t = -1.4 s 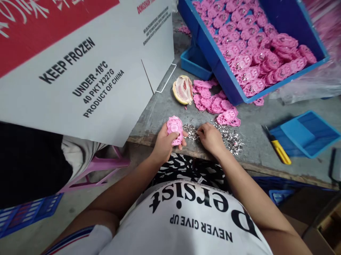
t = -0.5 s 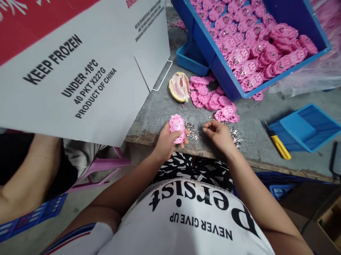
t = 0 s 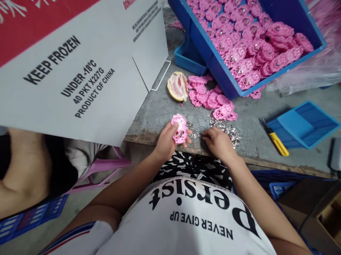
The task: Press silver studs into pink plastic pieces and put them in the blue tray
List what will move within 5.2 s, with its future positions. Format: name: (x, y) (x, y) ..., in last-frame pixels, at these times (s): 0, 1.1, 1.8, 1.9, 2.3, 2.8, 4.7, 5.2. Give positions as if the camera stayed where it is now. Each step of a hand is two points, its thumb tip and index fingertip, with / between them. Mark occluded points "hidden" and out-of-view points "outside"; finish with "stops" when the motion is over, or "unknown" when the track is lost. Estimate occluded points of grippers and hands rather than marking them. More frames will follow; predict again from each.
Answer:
pink plastic piece: (179, 129) (191, 126) (190, 124) (192, 126) (196, 127) (197, 130) (231, 46) hidden
left hand: (181, 122)/(183, 124) (204, 134)/(194, 127) (205, 134)/(194, 126) (206, 133)/(195, 126) (202, 134)/(199, 115) (207, 141)/(201, 121) (234, 42)/(237, 27) (261, 18)/(259, 14)
right hand: (205, 137)/(202, 136) (202, 136)/(201, 138) (201, 134)/(204, 135) (200, 134)/(204, 137) (206, 130)/(208, 134) (203, 132)/(205, 136) (250, 141)/(248, 142) (254, 141)/(251, 141)

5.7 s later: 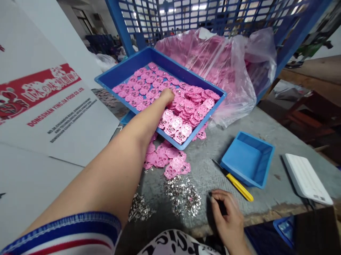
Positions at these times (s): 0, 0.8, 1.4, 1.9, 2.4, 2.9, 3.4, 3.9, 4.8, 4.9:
pink plastic piece: hidden hidden (204, 139) (202, 156) (154, 228) (148, 229) (150, 228) (157, 223) (148, 216) (149, 215)
pink plastic piece: (201, 135) hidden hidden (204, 168) (200, 158) stops
left hand: (178, 97)/(177, 96) (144, 197)/(158, 190) (79, 248)/(87, 230) outside (163, 243)/(161, 200) (147, 226)/(159, 211) (155, 230)/(162, 211) (167, 231)/(167, 209) (161, 228)/(161, 202) (163, 231)/(162, 204)
right hand: (215, 200)/(213, 200) (198, 128)/(198, 125) (199, 141)/(199, 137) (199, 155)/(200, 152) (152, 219)/(158, 210) (209, 211)/(208, 208) (204, 207)/(203, 208) (191, 202)/(195, 204) (162, 227)/(163, 224) (162, 226)/(166, 225)

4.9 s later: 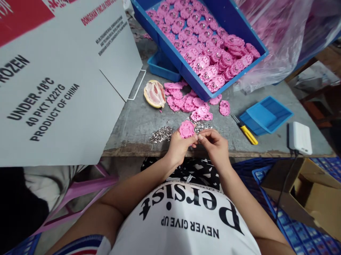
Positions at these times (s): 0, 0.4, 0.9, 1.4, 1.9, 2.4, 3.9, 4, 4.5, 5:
pink plastic piece: (187, 130) (190, 137) (191, 133) (190, 136) (189, 136) (187, 135) (184, 135) (179, 137) (164, 151) (159, 143)
left hand: (201, 137)/(196, 127) (201, 138)/(199, 134) (199, 141)/(196, 123) (199, 146)/(192, 128) (198, 145)/(192, 129) (197, 144)/(192, 127) (188, 140)/(185, 122) (184, 142)/(181, 126) (168, 152)/(168, 142) (163, 144)/(163, 137)
right hand: (198, 136)/(199, 138) (201, 138)/(203, 142) (199, 135)/(201, 141) (198, 136)/(199, 143) (196, 136)/(197, 143) (194, 135)/(197, 142) (198, 136)/(200, 136) (198, 136)/(199, 135) (172, 121)/(168, 119) (174, 122)/(175, 123)

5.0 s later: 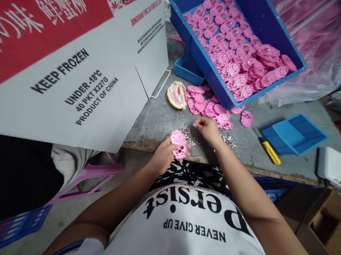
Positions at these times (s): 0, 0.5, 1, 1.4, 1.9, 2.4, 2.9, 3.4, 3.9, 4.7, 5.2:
pink plastic piece: (178, 144) (187, 135) (194, 136) (195, 136) (196, 137) (202, 137) (203, 138) (204, 140) (202, 140) (198, 140) (173, 133)
left hand: (182, 146)/(183, 138) (196, 138)/(191, 131) (205, 137)/(197, 133) (208, 138)/(198, 132) (210, 138)/(198, 134) (208, 128)/(204, 131) (198, 122)/(210, 130) (198, 126)/(212, 137) (198, 125)/(211, 135) (201, 129)/(204, 133) (182, 138)/(174, 127)
right hand: (193, 126)/(194, 127) (199, 131)/(203, 132) (201, 138)/(200, 140) unknown

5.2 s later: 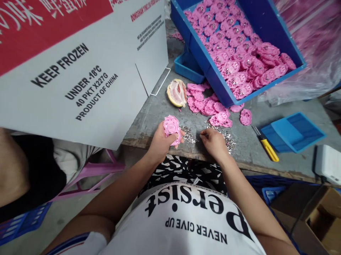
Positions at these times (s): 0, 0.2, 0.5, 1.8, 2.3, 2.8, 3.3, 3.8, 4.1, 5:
pink plastic piece: (172, 130) (174, 130) (176, 132) (191, 129) (190, 129) (193, 130) (195, 131) (196, 130) (195, 130) (186, 135)
left hand: (181, 134)/(174, 124) (184, 134)/(177, 125) (188, 136)/(181, 127) (200, 138)/(193, 127) (198, 137)/(192, 127) (195, 124)/(196, 123) (185, 121)/(197, 116) (185, 124)/(203, 119) (188, 127)/(203, 122) (195, 141)/(189, 131)
right hand: (201, 136)/(199, 135) (197, 135)/(195, 135) (201, 134)/(198, 135) (201, 136)/(204, 139) (198, 136)/(203, 140) (204, 134)/(205, 138) (201, 135)/(202, 141) (201, 134)/(202, 140) (202, 133)/(202, 140) (211, 125)/(210, 124)

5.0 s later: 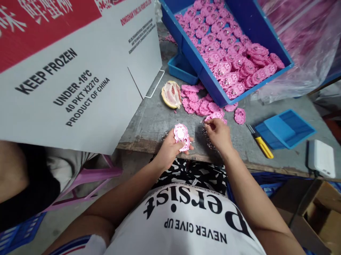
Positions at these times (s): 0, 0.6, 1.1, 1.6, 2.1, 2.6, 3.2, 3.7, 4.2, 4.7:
pink plastic piece: (182, 137) (169, 141) (164, 140) (150, 135) (162, 126) (168, 134) (166, 130) (178, 132) stops
left hand: (190, 142)/(185, 132) (174, 146)/(173, 138) (170, 143)/(168, 137) (158, 136)/(153, 131) (170, 129)/(164, 123) (174, 135)/(172, 130) (173, 133)/(169, 127) (186, 135)/(181, 129) stops
right hand: (206, 125)/(206, 124) (197, 141)/(194, 141) (196, 142)/(195, 141) (185, 144)/(184, 143) (191, 131)/(189, 132) (194, 144)/(191, 145) (210, 136)/(209, 137) (242, 111)/(241, 109) (244, 104)/(245, 106) (235, 145)/(233, 142)

